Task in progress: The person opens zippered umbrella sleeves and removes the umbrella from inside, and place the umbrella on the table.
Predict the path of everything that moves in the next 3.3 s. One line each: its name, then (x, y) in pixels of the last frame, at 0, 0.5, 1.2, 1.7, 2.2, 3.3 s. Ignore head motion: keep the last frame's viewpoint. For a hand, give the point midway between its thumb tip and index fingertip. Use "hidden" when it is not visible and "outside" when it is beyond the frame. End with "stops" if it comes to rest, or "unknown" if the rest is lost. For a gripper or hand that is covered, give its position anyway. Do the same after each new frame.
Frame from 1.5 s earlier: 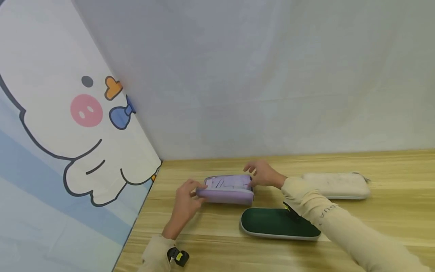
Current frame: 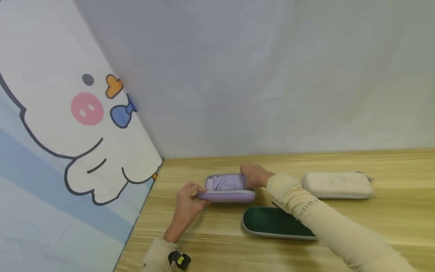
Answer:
folded purple umbrella: (227, 183) (227, 182) (229, 179) (229, 170) (234, 155) (233, 162)
right hand: (242, 179) (239, 176) (235, 171) (238, 162) (244, 150) (243, 157)

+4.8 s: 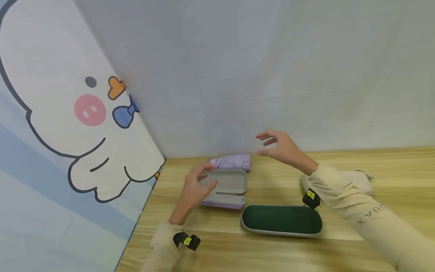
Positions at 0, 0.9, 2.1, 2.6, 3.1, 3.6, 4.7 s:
left hand: (214, 172) (249, 163) (297, 168) (309, 179) (309, 182) (310, 182) (308, 178)
right hand: (251, 144) (297, 154) (359, 179) (357, 177) (345, 167) (347, 168) (349, 168)

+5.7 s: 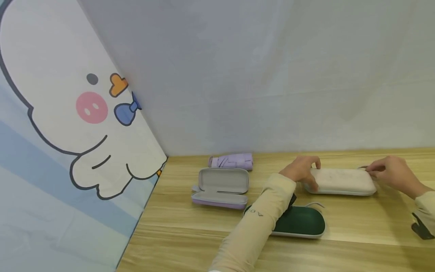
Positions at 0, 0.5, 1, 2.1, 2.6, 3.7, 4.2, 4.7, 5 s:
right hand: (356, 171) (362, 177) (369, 184) (373, 193) (371, 195) (365, 201) (362, 202) (355, 202) (353, 201)

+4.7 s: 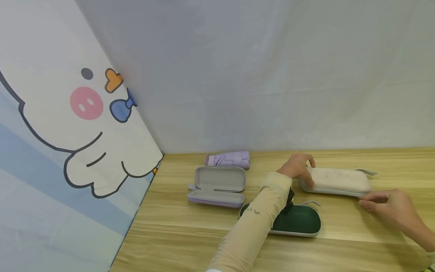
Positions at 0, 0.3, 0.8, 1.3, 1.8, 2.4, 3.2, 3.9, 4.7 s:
left hand: (306, 176) (306, 175) (305, 175) (305, 175) (305, 175) (305, 175) (304, 175) (304, 178) (313, 182)
right hand: (348, 199) (346, 199) (343, 198) (338, 196) (333, 194) (327, 192) (316, 191) (311, 192) (327, 195)

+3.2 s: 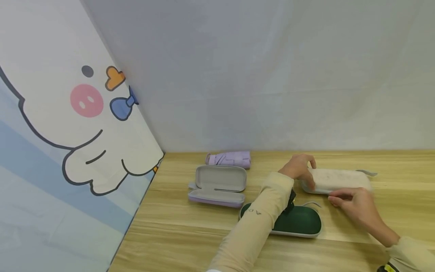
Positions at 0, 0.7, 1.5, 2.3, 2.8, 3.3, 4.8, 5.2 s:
left hand: (306, 177) (306, 179) (315, 183) (329, 192) (330, 189) (332, 188) (336, 191) (337, 193)
right hand: (319, 193) (313, 194) (329, 198) (341, 195) (345, 198) (348, 200) (352, 210) (349, 213)

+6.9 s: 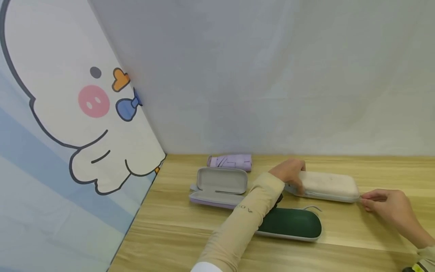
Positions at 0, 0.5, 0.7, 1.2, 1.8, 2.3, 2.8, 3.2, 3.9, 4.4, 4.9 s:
cream zippered umbrella case: (324, 186) (323, 185) (323, 185) (323, 186) (323, 184) (321, 183) (321, 183) (322, 183) (323, 184) (332, 191) (332, 196)
left hand: (297, 180) (297, 179) (297, 179) (297, 180) (297, 180) (296, 179) (296, 179) (296, 180) (302, 178) (307, 183) (307, 195)
right hand: (350, 198) (350, 198) (348, 199) (344, 201) (336, 198) (328, 196) (317, 194) (305, 193) (323, 183) (341, 169) (330, 176)

